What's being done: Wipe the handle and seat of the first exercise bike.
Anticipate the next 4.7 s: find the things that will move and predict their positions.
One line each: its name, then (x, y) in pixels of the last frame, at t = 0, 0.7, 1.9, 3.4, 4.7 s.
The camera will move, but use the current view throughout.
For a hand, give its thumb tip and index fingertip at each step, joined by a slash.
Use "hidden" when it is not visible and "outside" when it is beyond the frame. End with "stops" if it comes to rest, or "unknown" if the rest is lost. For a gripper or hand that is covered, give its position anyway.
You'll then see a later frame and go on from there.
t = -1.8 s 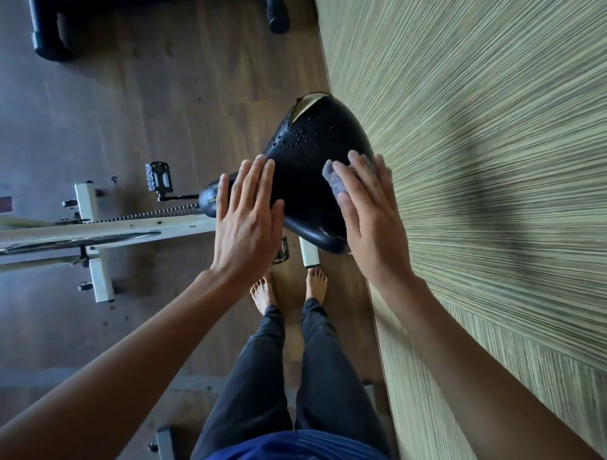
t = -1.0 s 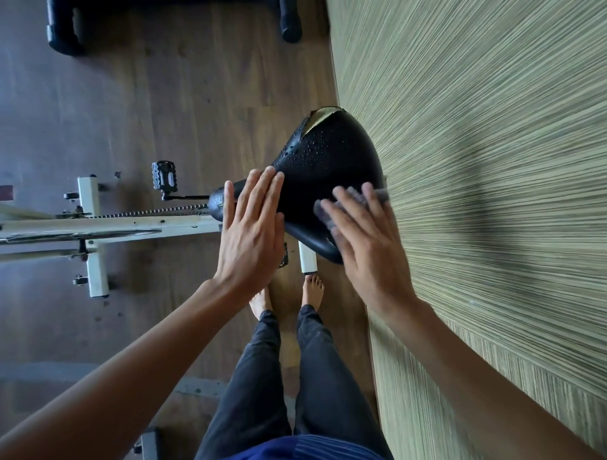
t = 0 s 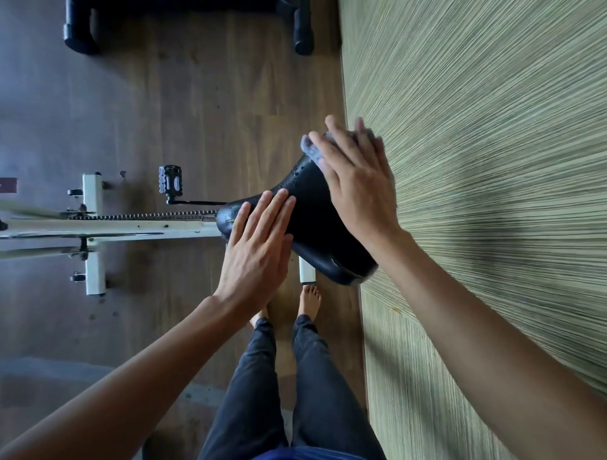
grey cleaning cloth: (337, 149) (331, 159) (254, 215) (274, 203) (313, 166)
left hand: (283, 233)/(283, 196) (282, 232)/(279, 197) (262, 210)/(236, 187) (274, 220)/(270, 181) (320, 157)/(322, 132)
right hand: (329, 159)/(323, 133) (322, 176)/(317, 147) (349, 190)/(351, 165) (348, 192)/(362, 164) (348, 199)/(370, 177)

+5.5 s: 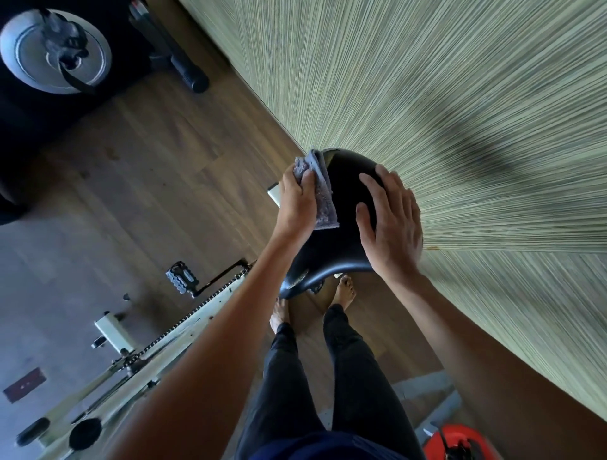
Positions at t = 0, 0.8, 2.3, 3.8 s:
grey cleaning cloth: (318, 190) (298, 264) (365, 166) (359, 214)
left hand: (309, 170)/(304, 169) (294, 246)/(296, 239) (329, 244)/(317, 214) (309, 252)/(311, 225)
right hand: (366, 203)/(370, 174) (366, 202)/(369, 174) (361, 140)/(354, 160) (343, 227)/(343, 197)

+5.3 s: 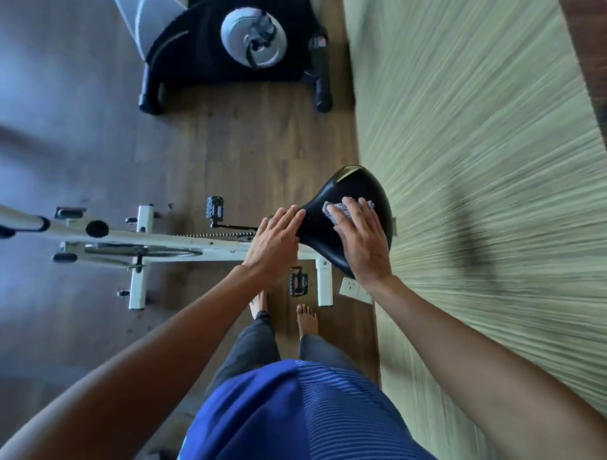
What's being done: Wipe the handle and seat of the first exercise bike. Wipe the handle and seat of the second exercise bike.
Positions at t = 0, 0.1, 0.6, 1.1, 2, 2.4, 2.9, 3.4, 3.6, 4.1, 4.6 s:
grey cleaning cloth: (345, 211) (344, 208) (111, 312) outside outside outside outside outside outside outside outside
left hand: (291, 238)/(296, 207) (275, 244)/(277, 215) (33, 387)/(38, 367) outside outside outside outside outside outside outside outside
right hand: (341, 226)/(337, 204) (341, 223)/(336, 203) (108, 327)/(83, 314) outside outside outside outside outside outside outside outside

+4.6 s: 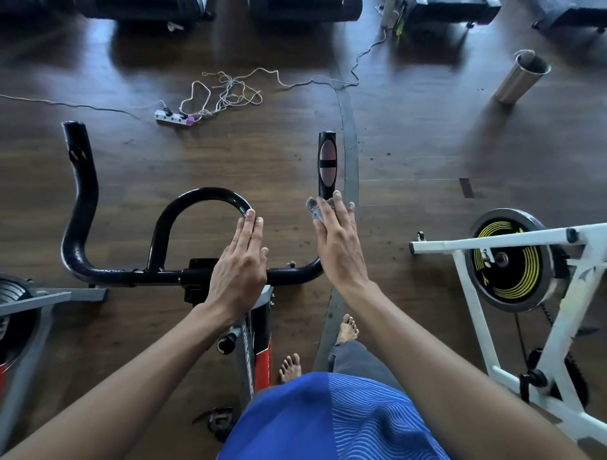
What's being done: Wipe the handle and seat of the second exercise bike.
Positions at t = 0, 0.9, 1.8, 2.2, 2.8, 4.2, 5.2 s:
grey cleaning cloth: (321, 209) (313, 261) (285, 266) (305, 249) (325, 188) (324, 232) (324, 244)
left hand: (261, 249)/(254, 218) (237, 282)/(235, 260) (231, 281)/(225, 256) (235, 277)/(233, 248) (264, 255)/(252, 223) (263, 256)/(252, 225) (245, 288)/(236, 259)
right hand: (318, 226)/(320, 202) (304, 277)/(303, 247) (273, 286)/(258, 255) (300, 257)/(290, 227) (317, 203)/(308, 180) (315, 250)/(318, 218) (327, 258)/(317, 231)

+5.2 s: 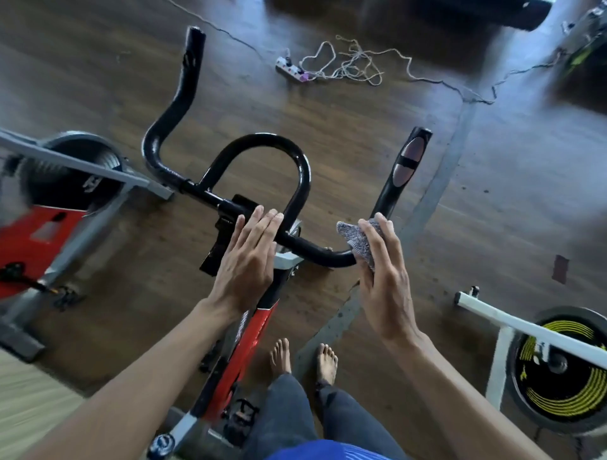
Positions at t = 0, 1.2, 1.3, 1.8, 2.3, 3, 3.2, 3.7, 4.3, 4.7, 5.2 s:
grey cleaning cloth: (360, 239) (330, 261) (331, 261) (338, 263) (362, 266) (377, 252) (385, 237) (390, 219) (413, 153) (414, 167) (405, 165)
left hand: (268, 241)/(273, 213) (259, 234)/(272, 221) (257, 236)/(271, 218) (261, 232)/(272, 217) (338, 268)/(325, 248) (362, 268)/(342, 253) (373, 259)/(350, 247) (365, 247)/(361, 242) (365, 232)/(375, 230) (373, 240)/(377, 232) (386, 244)/(377, 218)
right hand: (357, 254)/(360, 224) (284, 268)/(287, 246) (300, 265)/(301, 250) (309, 263)/(314, 252) (353, 271)/(358, 261) (369, 267)/(368, 256) (375, 253)/(376, 242) (383, 235)/(380, 218) (407, 168)/(403, 145) (417, 177)/(413, 151) (399, 179)/(398, 159)

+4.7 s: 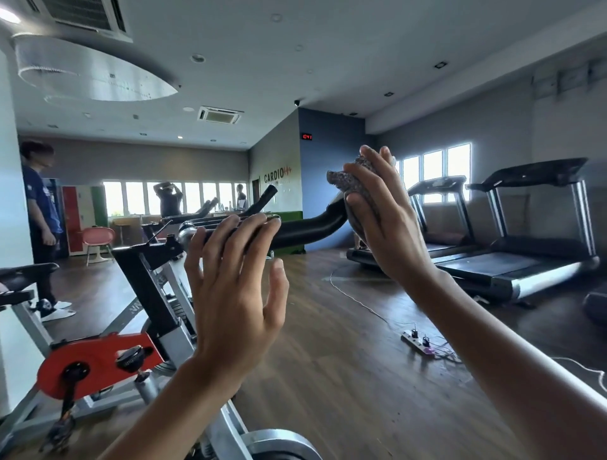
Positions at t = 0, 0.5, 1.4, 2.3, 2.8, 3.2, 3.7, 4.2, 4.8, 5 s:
grey cleaning cloth: (357, 188) (348, 190) outside (403, 171) (299, 174) (337, 166) (363, 159) (346, 180) (300, 216) (300, 222)
left hand: (273, 258)/(269, 221) (282, 257)/(284, 220) (519, 151)/(517, 159) (363, 174)/(359, 176) (274, 173)/(264, 177) (353, 144)/(338, 149) (394, 167)/(374, 162) (378, 165)/(376, 158) (368, 171)/(360, 162) (364, 176)/(351, 164)
right hand: (355, 192)/(351, 169) (337, 201)/(340, 186) outside (391, 171)/(382, 165) (289, 174)/(276, 165) (329, 161)/(319, 151) (365, 160)/(359, 153) (342, 178)/(341, 176) (304, 217)/(298, 218) (300, 217)/(293, 228)

